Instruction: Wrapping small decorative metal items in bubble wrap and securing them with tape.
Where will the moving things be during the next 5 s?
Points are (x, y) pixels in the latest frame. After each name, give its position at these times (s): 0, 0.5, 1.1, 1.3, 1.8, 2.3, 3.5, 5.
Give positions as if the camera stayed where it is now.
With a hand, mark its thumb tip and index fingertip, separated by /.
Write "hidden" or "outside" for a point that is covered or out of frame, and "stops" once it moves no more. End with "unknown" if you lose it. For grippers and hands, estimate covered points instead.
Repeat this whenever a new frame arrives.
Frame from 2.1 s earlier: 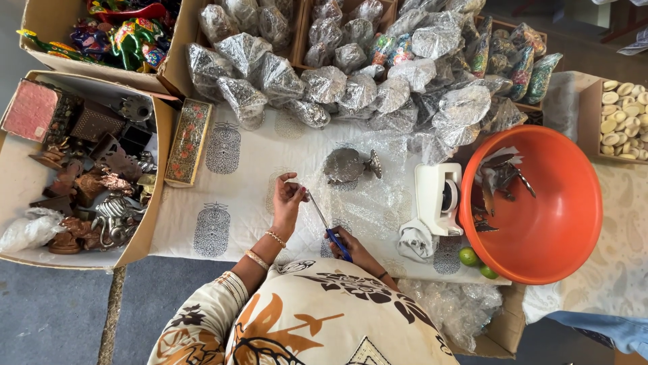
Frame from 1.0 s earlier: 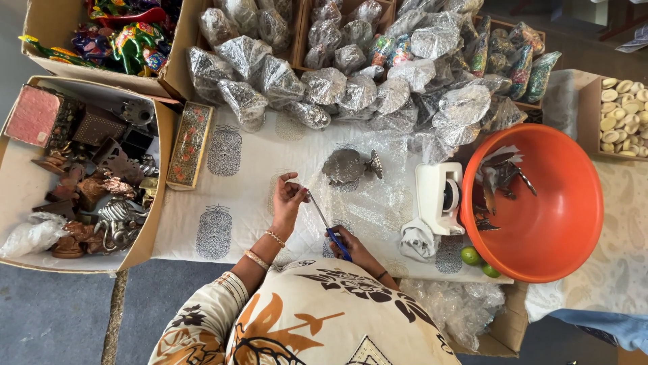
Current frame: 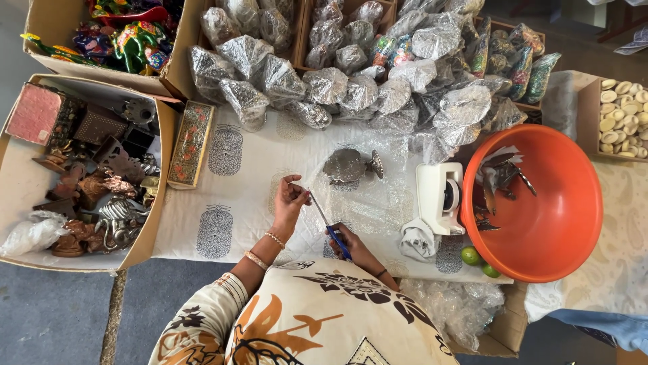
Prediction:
blue-handled scissors: (331, 230) (332, 228) (332, 225) (330, 224) (330, 224) (331, 224) (334, 225) (390, 232)
left hand: (308, 192)/(300, 179) (308, 193)/(301, 179) (306, 194)/(300, 180) (306, 194)/(300, 180) (305, 197)/(301, 181) (302, 198)/(298, 180) (301, 199)/(298, 179) (344, 212)/(343, 203)
right hand: (334, 238)/(327, 235) (336, 236)/(329, 231) (337, 233)/(329, 227) (334, 233)/(327, 226) (330, 235)/(328, 227) (330, 237)/(330, 227) (336, 235)/(331, 229) (386, 241)/(401, 226)

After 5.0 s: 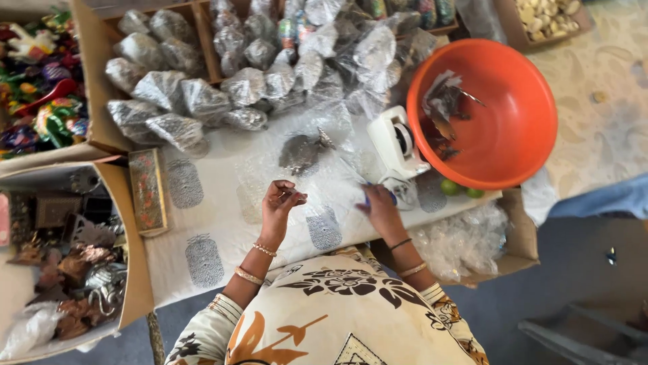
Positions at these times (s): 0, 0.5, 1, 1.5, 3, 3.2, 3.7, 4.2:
blue-handled scissors: (362, 193) (367, 172) (367, 172) (367, 172) (373, 173) (381, 188) (397, 174) (397, 174)
small ornate metal dish: (303, 152) (303, 152) (303, 152) (303, 152) (303, 152) (303, 152) (303, 152) (322, 138)
left hand: (298, 194)/(292, 186) (335, 212)/(331, 198) (311, 227)/(312, 213) (316, 226)/(319, 214) (306, 197)/(281, 170) (304, 197)/(279, 169) (301, 201)/(280, 170) (295, 199)/(279, 162)
right hand: (354, 203)/(360, 183) (407, 206)/(403, 203) (406, 218)/(403, 214) (405, 239)/(405, 232) (364, 189)/(368, 168) (371, 188)/(378, 165) (355, 159)/(363, 145) (344, 140)/(348, 142)

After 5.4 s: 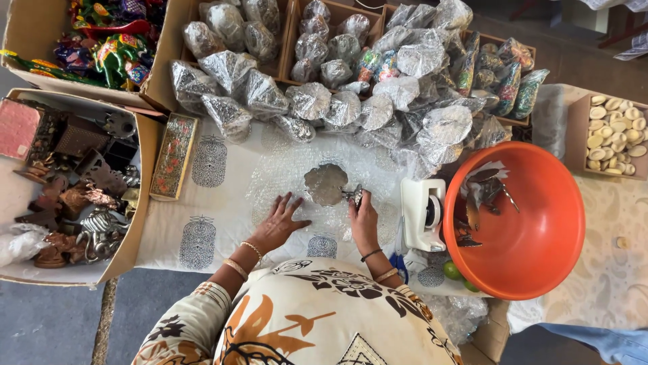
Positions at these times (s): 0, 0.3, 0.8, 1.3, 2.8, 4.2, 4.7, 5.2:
small ornate metal dish: (331, 186) (329, 188) (328, 190) (332, 194) (334, 193) (332, 192) (331, 198) (331, 199)
clear bubble wrap sheet: (316, 187) (314, 188) (320, 186) (344, 188) (342, 196) stops
left hand: (293, 224)/(311, 221) (282, 232)/(301, 229) (272, 194)/(258, 178) (324, 209)/(327, 183) (330, 215)/(331, 190) (326, 214)/(332, 199) (326, 210)/(327, 203) (325, 175)/(319, 151)
right hand: (351, 200)/(360, 190) (350, 203)/(360, 191) (349, 204)/(361, 190) (350, 204)/(357, 192) (321, 244)/(322, 239) (344, 202)/(347, 186) (337, 210)/(350, 207) (338, 209)/(350, 208)

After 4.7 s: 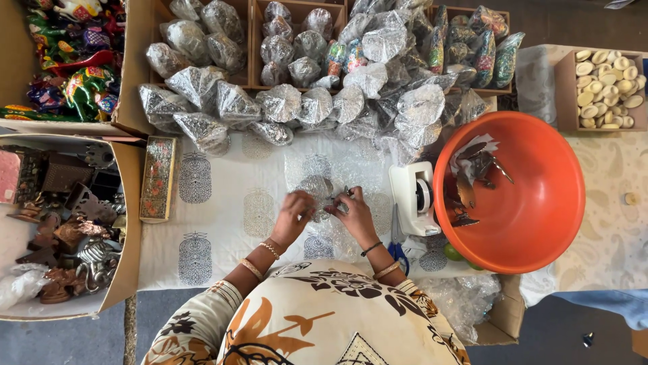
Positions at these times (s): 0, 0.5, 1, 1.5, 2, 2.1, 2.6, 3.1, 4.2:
left hand: (314, 211)/(314, 204) (307, 177)/(297, 153) (305, 171)/(302, 169) (318, 193)/(317, 186) (314, 199)/(317, 192) (317, 194)/(317, 188) (322, 194)/(326, 194) (298, 170)/(288, 163) (326, 211)/(322, 189)
right hand: (325, 210)/(338, 205) (326, 209)/(338, 206) (325, 209)/(338, 204) (329, 207)/(340, 200) (328, 207)/(342, 198) (327, 208)/(342, 198) (328, 209)/(341, 194) (327, 208)/(338, 195) (328, 207)/(331, 186)

